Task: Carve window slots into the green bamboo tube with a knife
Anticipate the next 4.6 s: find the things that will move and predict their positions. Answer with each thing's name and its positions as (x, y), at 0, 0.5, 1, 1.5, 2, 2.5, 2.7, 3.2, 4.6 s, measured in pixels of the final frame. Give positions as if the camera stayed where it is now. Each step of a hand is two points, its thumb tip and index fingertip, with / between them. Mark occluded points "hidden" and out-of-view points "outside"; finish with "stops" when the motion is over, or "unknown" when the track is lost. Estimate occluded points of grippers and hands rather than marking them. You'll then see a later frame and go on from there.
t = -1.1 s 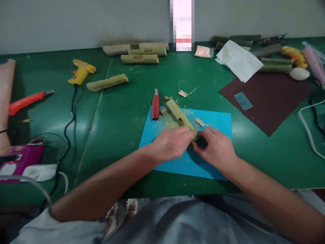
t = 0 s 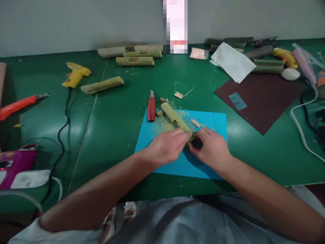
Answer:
left hand: (181, 129)/(185, 127) (182, 131)/(186, 129) (182, 130)/(183, 131) (180, 127)/(182, 127) (182, 130)/(184, 130) (184, 133)/(186, 132) (184, 133)/(186, 134) (178, 127)/(181, 125) (169, 116)/(174, 114)

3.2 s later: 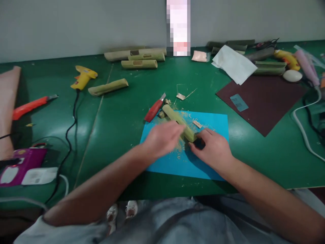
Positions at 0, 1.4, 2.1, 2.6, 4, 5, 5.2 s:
left hand: (180, 127)/(183, 126) (172, 117)/(176, 116) (170, 117)/(174, 115) (169, 115)/(173, 113) (169, 116)/(174, 113) stops

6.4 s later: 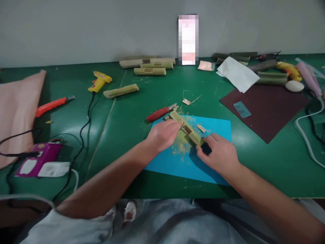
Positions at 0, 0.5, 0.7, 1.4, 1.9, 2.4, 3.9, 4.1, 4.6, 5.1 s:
left hand: (177, 123)/(182, 120) (178, 123)/(182, 120) (177, 120)/(181, 117) (176, 119)/(180, 118) (184, 129)/(188, 126) (188, 136)/(193, 131) (193, 141)/(198, 140) (193, 141)/(198, 139) stops

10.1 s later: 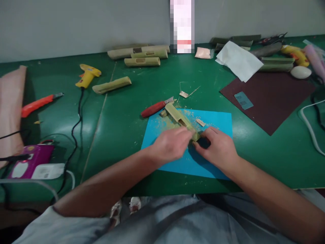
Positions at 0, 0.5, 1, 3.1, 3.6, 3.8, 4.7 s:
left hand: (191, 138)/(195, 137) (191, 139)/(196, 137) (189, 135)/(193, 131) (185, 126)/(189, 124) (185, 126)/(188, 124) (190, 136)/(194, 134) (165, 106)/(168, 105)

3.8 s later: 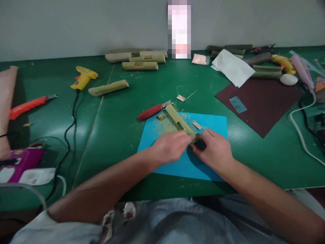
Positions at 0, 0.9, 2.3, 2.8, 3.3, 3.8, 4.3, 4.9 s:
green bamboo tube with window slot: (181, 124) (182, 126) (234, 114) (242, 110) (226, 115) stops
left hand: (187, 138)/(191, 136) (162, 109)/(166, 108) (162, 111)/(167, 109) stops
right hand: (194, 143)/(200, 142) (195, 142)/(201, 141) (257, 114)/(271, 97) (259, 107)/(278, 88) (234, 118)/(245, 101) (233, 118)/(245, 101) (230, 121)/(242, 103) (232, 122)/(244, 103)

